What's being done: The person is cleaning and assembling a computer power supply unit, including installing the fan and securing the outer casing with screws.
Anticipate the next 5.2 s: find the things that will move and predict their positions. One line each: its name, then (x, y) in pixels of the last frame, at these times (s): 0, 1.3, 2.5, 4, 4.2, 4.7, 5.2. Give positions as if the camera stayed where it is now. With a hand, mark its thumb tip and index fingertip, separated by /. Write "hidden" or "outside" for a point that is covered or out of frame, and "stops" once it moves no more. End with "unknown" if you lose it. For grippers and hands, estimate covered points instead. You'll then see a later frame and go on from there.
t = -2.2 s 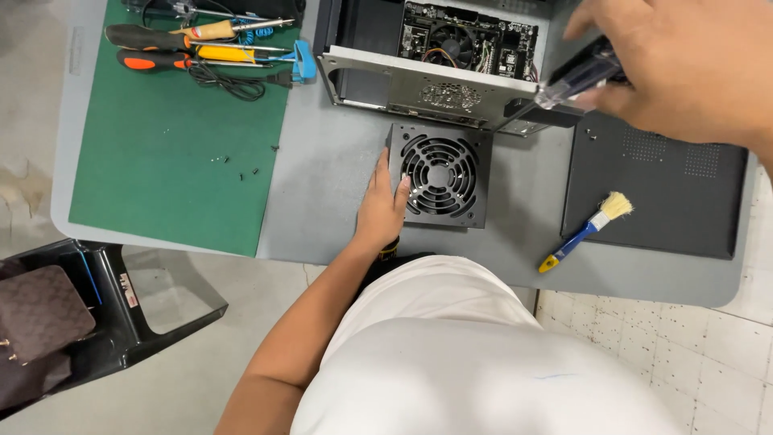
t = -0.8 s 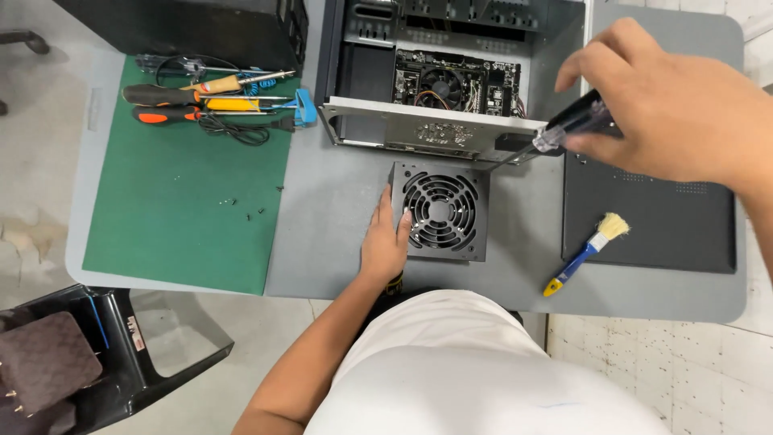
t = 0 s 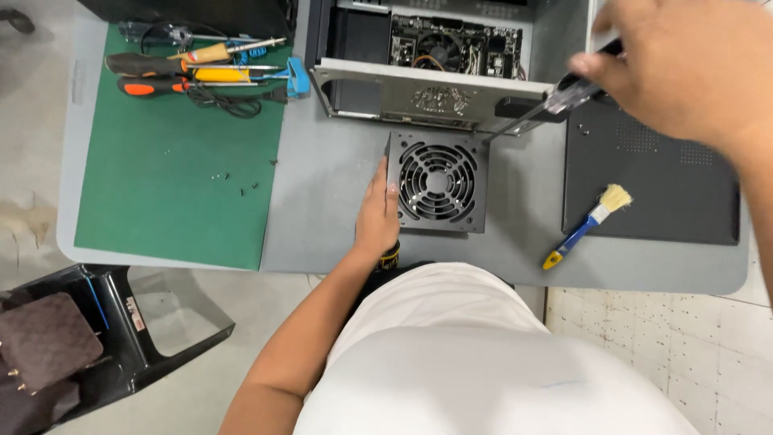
clear and black handled screwdriver: (563, 99) (544, 100) (578, 105) (603, 201) (607, 206) (584, 231) (567, 223)
small black screw: hidden hidden hidden (393, 221) (398, 222) (400, 238) (396, 234)
left hand: (392, 187)/(383, 160) (391, 187)/(382, 162) (275, 172)/(267, 160) (383, 228)/(385, 217) (389, 229)/(390, 217) (394, 240)/(395, 232) (56, 353)/outside
right hand: (584, 69)/(620, 48) (578, 88)/(589, 67) (593, 76)/(622, 60) (728, 186)/(690, 166) (734, 200)/(699, 175) (725, 238)/(682, 200) (686, 209)/(662, 180)

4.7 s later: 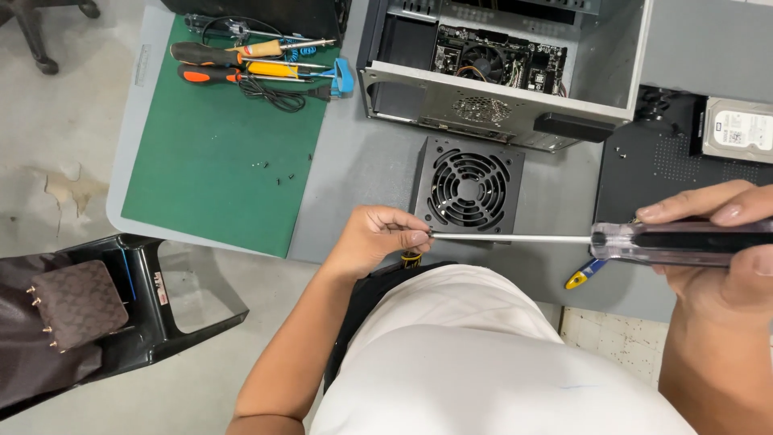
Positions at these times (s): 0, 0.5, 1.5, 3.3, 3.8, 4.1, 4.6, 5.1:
clear and black handled screwdriver: (618, 242) (602, 232) (516, 115) (468, 86) (466, 91) (469, 92) stops
small black screw: (431, 233) (429, 229) (440, 141) stops
left hand: (423, 236)/(425, 228) (130, 294)/(51, 261) (429, 214)/(412, 185) stops
right hand: (769, 259)/(725, 219) (731, 225)/(706, 197) (546, 69)/(566, 72) (483, 77)/(497, 44) (482, 69)/(492, 45) unknown

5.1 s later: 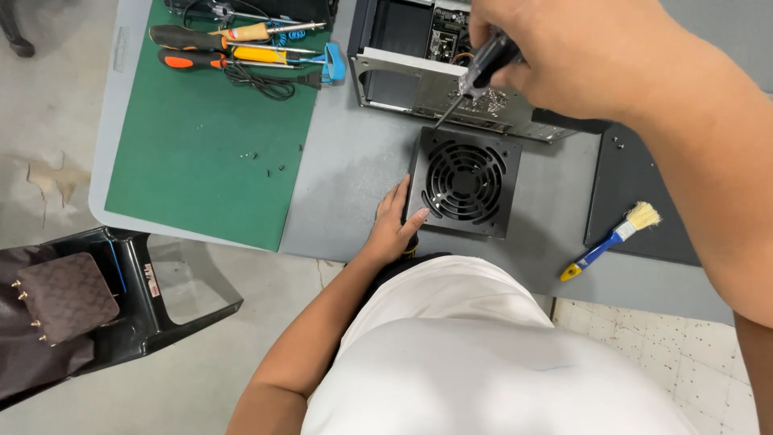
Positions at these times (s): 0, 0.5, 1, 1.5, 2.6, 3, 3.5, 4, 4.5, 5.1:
clear and black handled screwdriver: (472, 82) (471, 85) (473, 90) hidden hidden (476, 96) (641, 135) (590, 221) (559, 223) (559, 223)
large black screwdriver with orange end cap: (222, 42) (222, 42) (222, 42) (222, 42) (222, 42) (222, 42) (222, 42) (227, 43) (228, 41) (553, 33)
left hand: (425, 210)/(407, 176) (424, 209)/(407, 175) (424, 209)/(408, 176) (425, 209)/(407, 176) (425, 209)/(408, 176) (426, 209)/(408, 177) (357, 162)/(373, 163) (244, 63)/(241, 52) (216, 57)/(219, 46) (423, 134)/(421, 130)

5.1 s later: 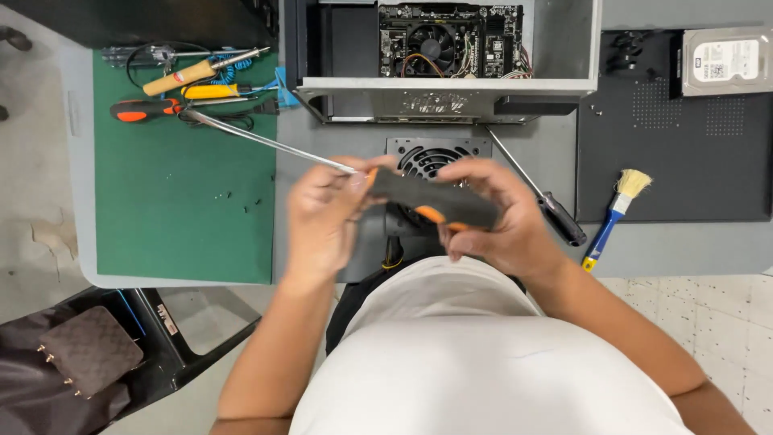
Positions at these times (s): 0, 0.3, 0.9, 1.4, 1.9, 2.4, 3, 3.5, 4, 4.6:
large black screwdriver with orange end cap: (377, 182) (441, 235) (457, 209) (444, 205) (448, 196) (505, 188) (484, 233) (461, 233) (458, 226) (456, 243)
left hand: (366, 176)/(365, 168) (398, 194)/(391, 167) (396, 231)/(381, 196) unknown
right hand: (440, 249)/(434, 172) (512, 198)/(552, 161) (518, 139)/(543, 144) (497, 154)/(537, 137) (493, 138)/(533, 142) (566, 136)/(609, 133) (527, 167)/(590, 150) (490, 169)/(538, 149) (482, 168)/(521, 141) (515, 170)/(574, 160)

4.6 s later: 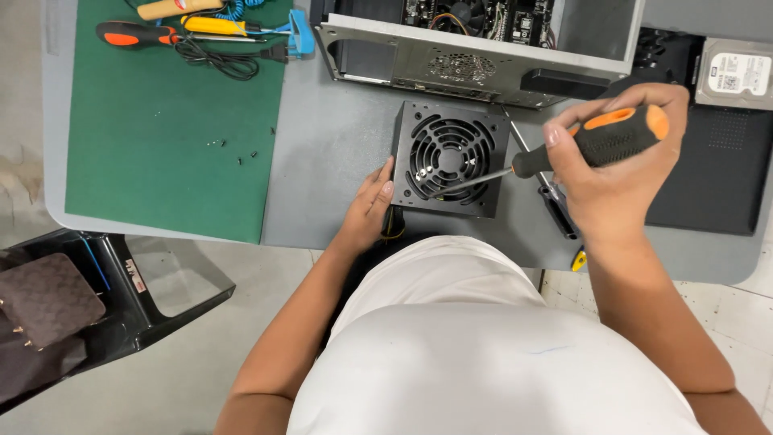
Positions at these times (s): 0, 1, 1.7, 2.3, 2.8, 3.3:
large black screwdriver with orange end cap: (523, 166) (531, 176) (527, 170) (531, 164) (542, 160) (580, 165)
right hand: (562, 120)/(632, 112) (573, 195)/(600, 155) (567, 183)/(590, 146) (573, 174)/(596, 133) (588, 169)/(615, 127) (608, 146)/(650, 139)

